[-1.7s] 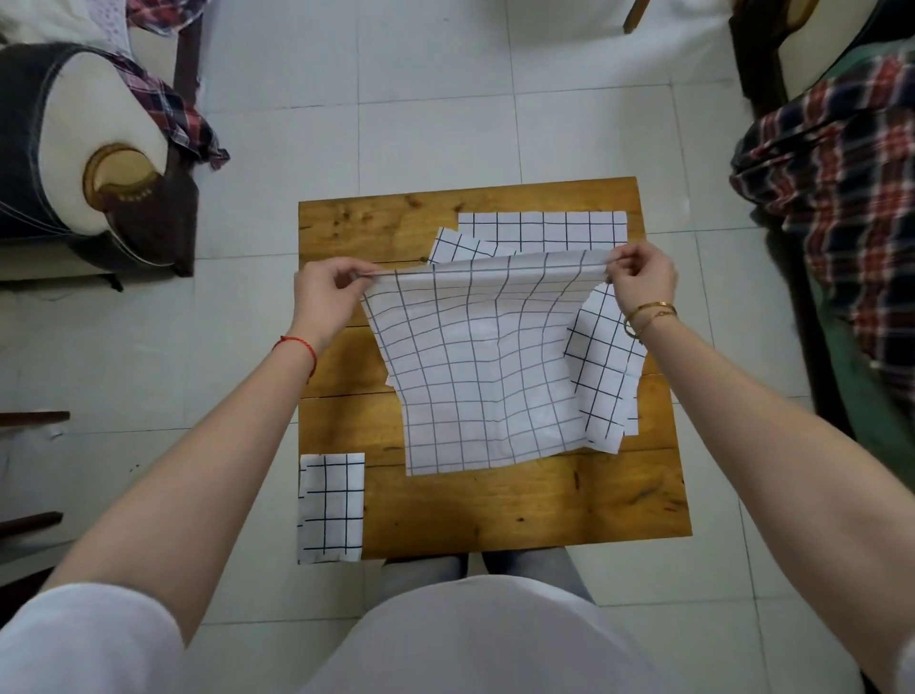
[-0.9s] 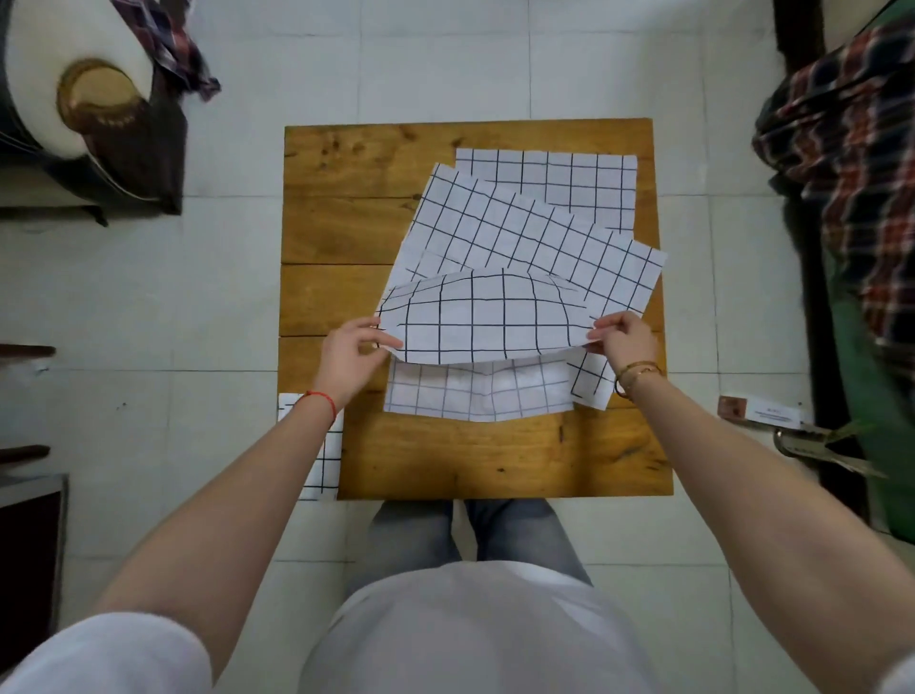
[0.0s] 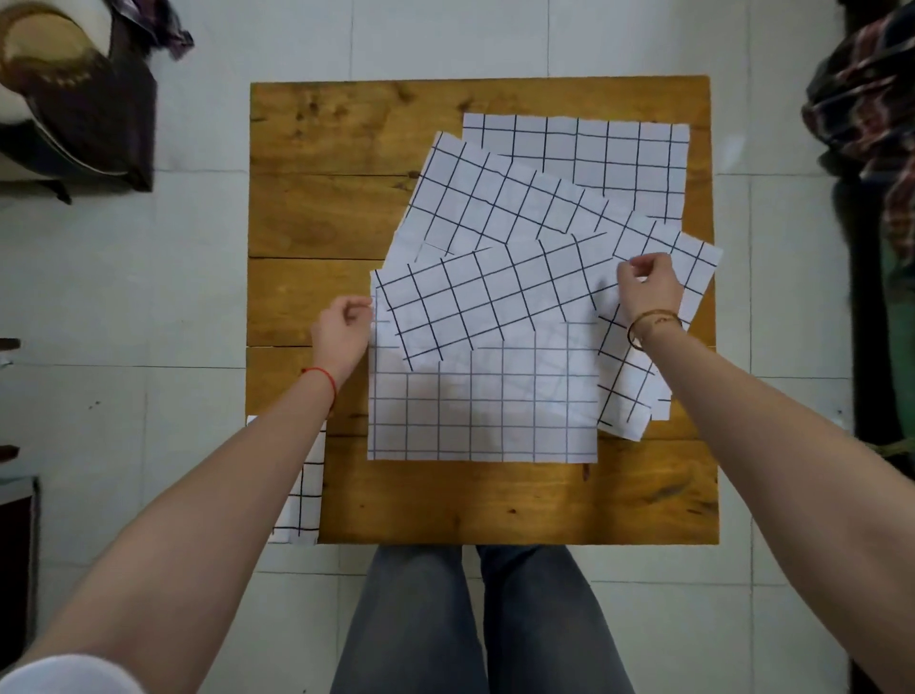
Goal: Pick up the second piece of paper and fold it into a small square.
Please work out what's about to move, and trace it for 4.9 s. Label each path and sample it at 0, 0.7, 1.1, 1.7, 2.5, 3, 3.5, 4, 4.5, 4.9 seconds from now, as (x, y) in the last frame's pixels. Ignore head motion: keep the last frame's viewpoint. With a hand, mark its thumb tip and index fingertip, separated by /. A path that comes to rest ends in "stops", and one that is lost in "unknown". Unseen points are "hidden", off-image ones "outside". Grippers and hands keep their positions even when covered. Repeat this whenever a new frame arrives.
white grid-patterned paper: (489, 343) (487, 340) (489, 339) (504, 338) (508, 360) (509, 346) stops
left hand: (362, 313)/(370, 303) (394, 266)/(380, 293) (400, 261)/(390, 278) (395, 309)/(394, 310) (399, 331)/(395, 338) (397, 319)/(375, 271) (418, 323)/(414, 274) (421, 327)/(413, 272) (423, 330)/(413, 276) (411, 331)/(401, 293)
right hand: (627, 264)/(634, 263) (597, 231)/(603, 248) (592, 236)/(598, 248) (610, 267)/(605, 282) (606, 284)/(617, 293) (609, 270)/(631, 279) (454, 309)/(449, 269) (454, 311)/(457, 275) (595, 300)/(611, 270) (577, 303)/(583, 271)

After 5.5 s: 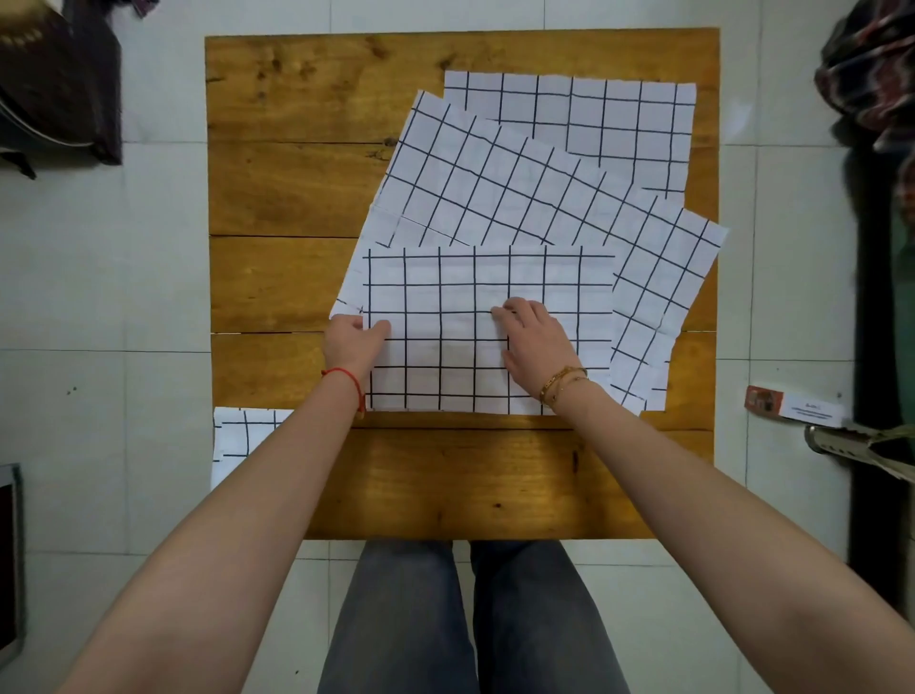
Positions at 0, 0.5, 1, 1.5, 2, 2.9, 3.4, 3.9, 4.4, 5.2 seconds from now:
white grid-patterned paper: (488, 331) (458, 330) (457, 325) (473, 330) (482, 323) stops
left hand: (385, 325)/(374, 330) (367, 310)/(350, 301) (399, 299)/(380, 249) (486, 320)/(480, 288) (441, 342)/(440, 288) (433, 307)/(427, 244) (432, 299)/(437, 233) (427, 340)/(431, 289) (419, 430)/(422, 381) (428, 314)/(415, 302)
right hand: (509, 349)/(498, 311) (468, 350)/(456, 305) (437, 316)/(436, 252) (566, 259)/(533, 287) (545, 262)/(542, 250) (452, 283)/(447, 242) (517, 267)/(527, 229) (460, 285)/(456, 248) (463, 288)/(454, 249) (540, 305)/(551, 312)

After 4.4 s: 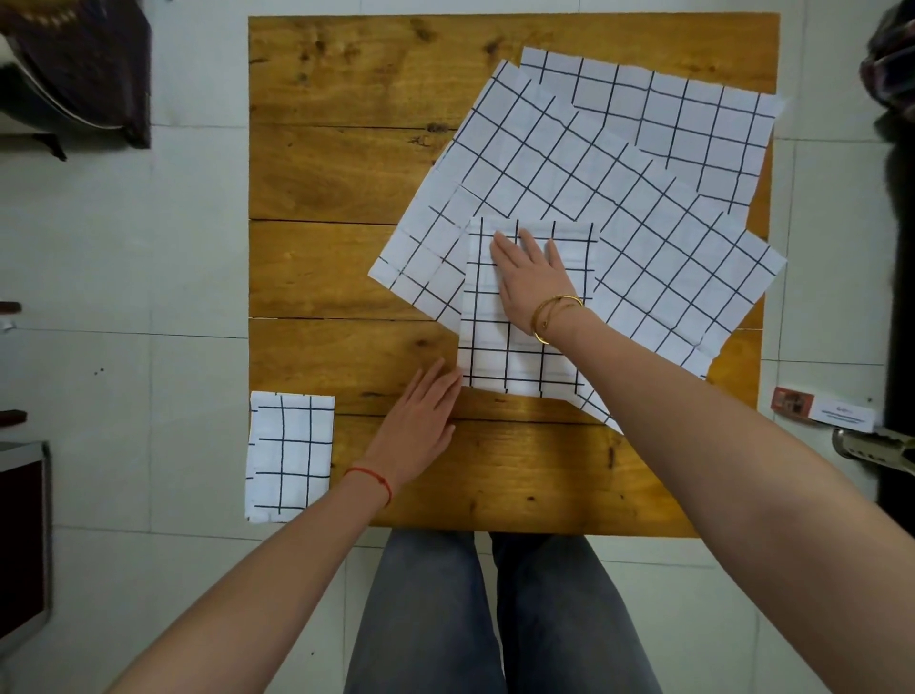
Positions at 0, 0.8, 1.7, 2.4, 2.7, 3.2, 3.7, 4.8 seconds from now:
white grid-patterned paper: (528, 309) (527, 311) (527, 308) (529, 332) (526, 330) (522, 334) stops
left hand: (456, 421)/(460, 372) (468, 304)/(454, 292) (468, 296)/(461, 284) (452, 305)/(471, 294) (465, 321)/(469, 288) (455, 355)/(468, 300) (450, 354)/(465, 309) (448, 420)/(463, 358)
right hand: (504, 279)/(496, 239) (582, 298)/(592, 306) (581, 306)/(606, 311) (609, 310)/(568, 305) (593, 300)/(569, 312) (484, 341)/(476, 296) (575, 336)/(579, 300) (537, 411)/(526, 367)

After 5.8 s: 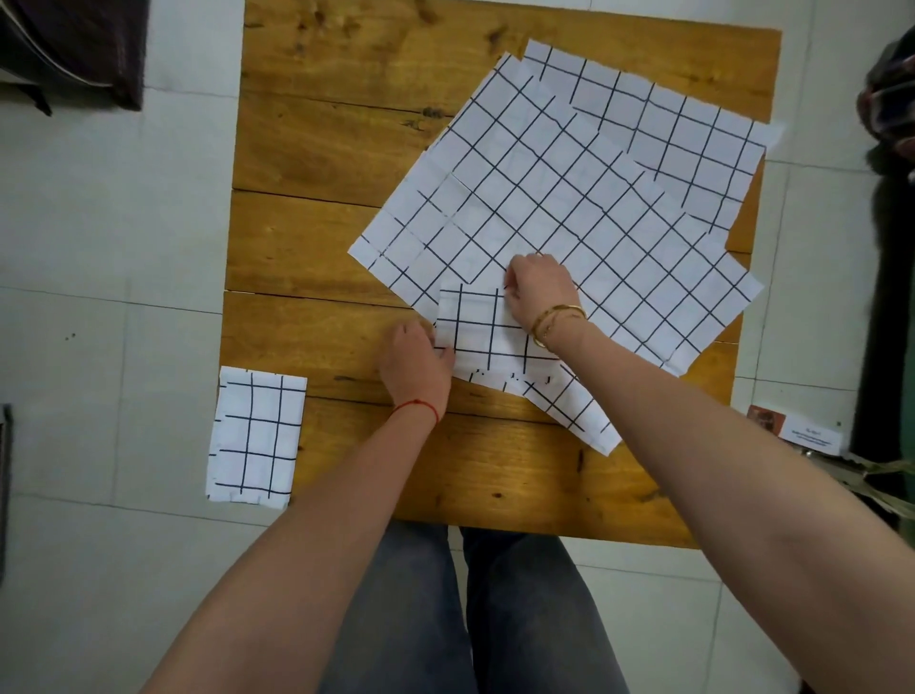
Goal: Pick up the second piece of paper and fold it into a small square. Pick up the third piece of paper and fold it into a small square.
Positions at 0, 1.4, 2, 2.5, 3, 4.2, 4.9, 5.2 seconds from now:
white grid-patterned paper: (496, 332) (368, 432) (342, 446) stops
white grid-patterned paper: (559, 248) (559, 248) (559, 248) (559, 248) (563, 250) (637, 252) (598, 270) (574, 271)
left hand: (450, 342)/(431, 338) (313, 428)/(317, 411) (294, 451)/(288, 417) (274, 425)/(288, 411) (359, 340)/(374, 334) (482, 333)/(485, 330) (476, 263)/(469, 256) (511, 205)/(490, 200)
right hand: (516, 283)/(514, 280) (407, 429)/(407, 436) (378, 446)/(390, 445) (421, 405)/(429, 396) (455, 331)/(473, 308) (540, 347)/(553, 325) (551, 267)/(556, 265) (553, 195)/(585, 205)

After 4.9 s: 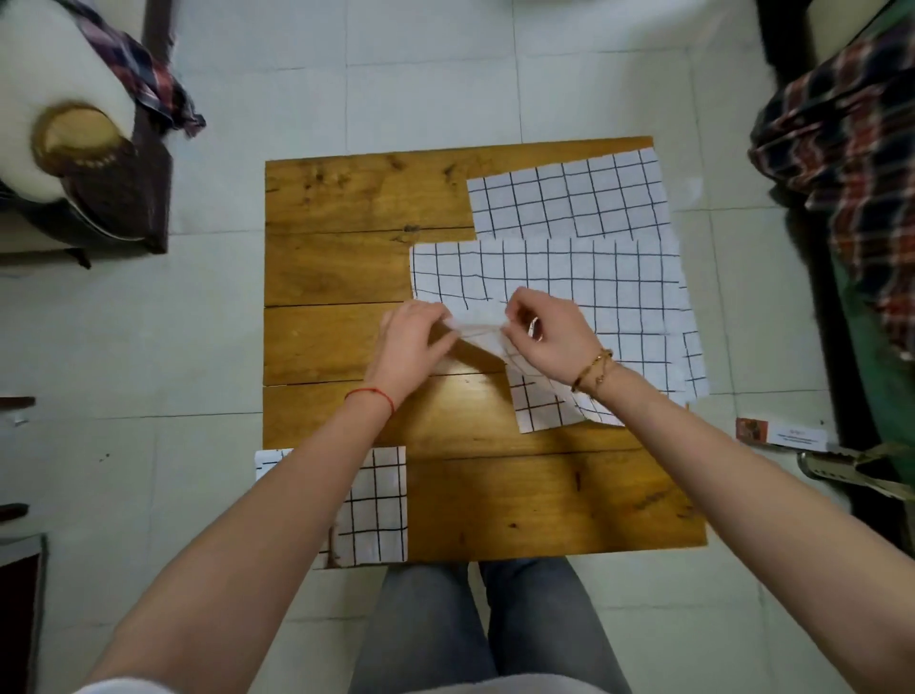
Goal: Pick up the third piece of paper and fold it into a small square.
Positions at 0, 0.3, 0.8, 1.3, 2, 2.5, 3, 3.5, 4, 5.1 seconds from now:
white grid-patterned paper: (550, 322) (530, 330) (543, 279) (485, 318) (492, 323) (465, 329) (471, 300) (483, 306) (481, 312) (481, 314)
left hand: (457, 331)/(451, 327) (469, 294)/(455, 293) (357, 247)/(342, 242) (262, 247)/(274, 213) (222, 209)/(227, 195) (323, 173)/(326, 157) (349, 208)/(356, 192) (383, 335)/(397, 323) (387, 343)/(393, 336) (419, 299)/(398, 249)
right hand: (509, 327)/(511, 325) (493, 285)/(515, 287) (665, 164)/(703, 159) (721, 240)/(764, 212) (754, 179)/(763, 214) (627, 177)/(623, 188) (599, 210)/(592, 220) (598, 319)/(573, 308) (563, 336)/(564, 324) (478, 275)/(491, 247)

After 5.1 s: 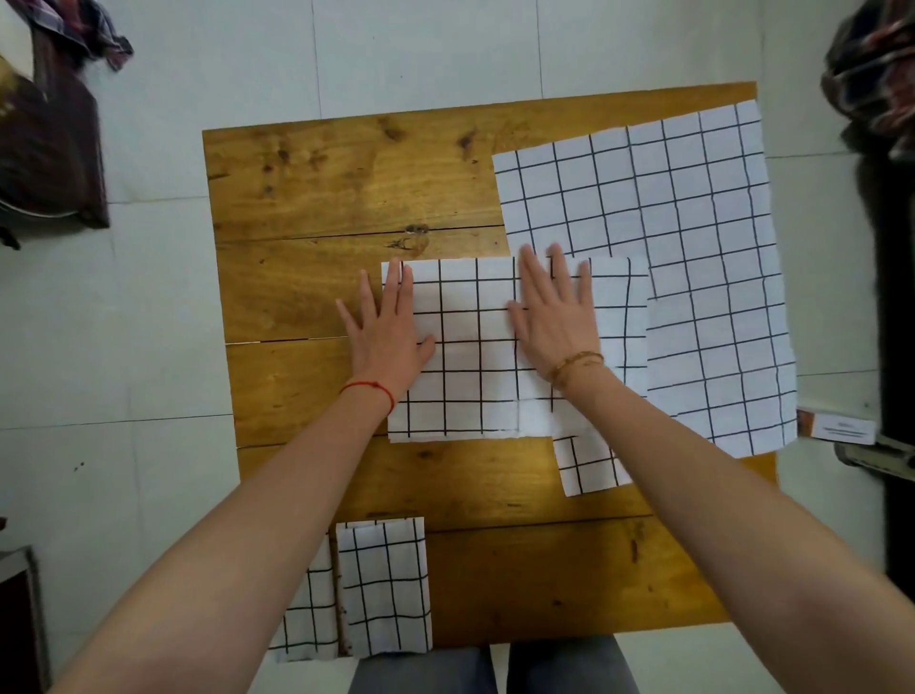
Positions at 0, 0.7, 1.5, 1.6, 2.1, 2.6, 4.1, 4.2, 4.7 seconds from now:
white grid-patterned paper: (516, 348) (516, 348) (513, 348) (510, 348) (481, 355) (506, 355) (515, 344) stops
left hand: (435, 331)/(403, 264) (429, 337)/(401, 267) (411, 342)/(380, 339) (411, 346)/(378, 331) (447, 351)/(442, 308) (527, 350)/(498, 301) (456, 325)/(440, 261) stops
right hand: (514, 302)/(530, 259) (606, 294)/(636, 256) (523, 370)/(521, 321) (519, 370)/(518, 320) (451, 375)/(448, 323) (582, 305)/(578, 354) (458, 317)/(459, 267) (468, 317)/(467, 268) (536, 294)/(538, 248)

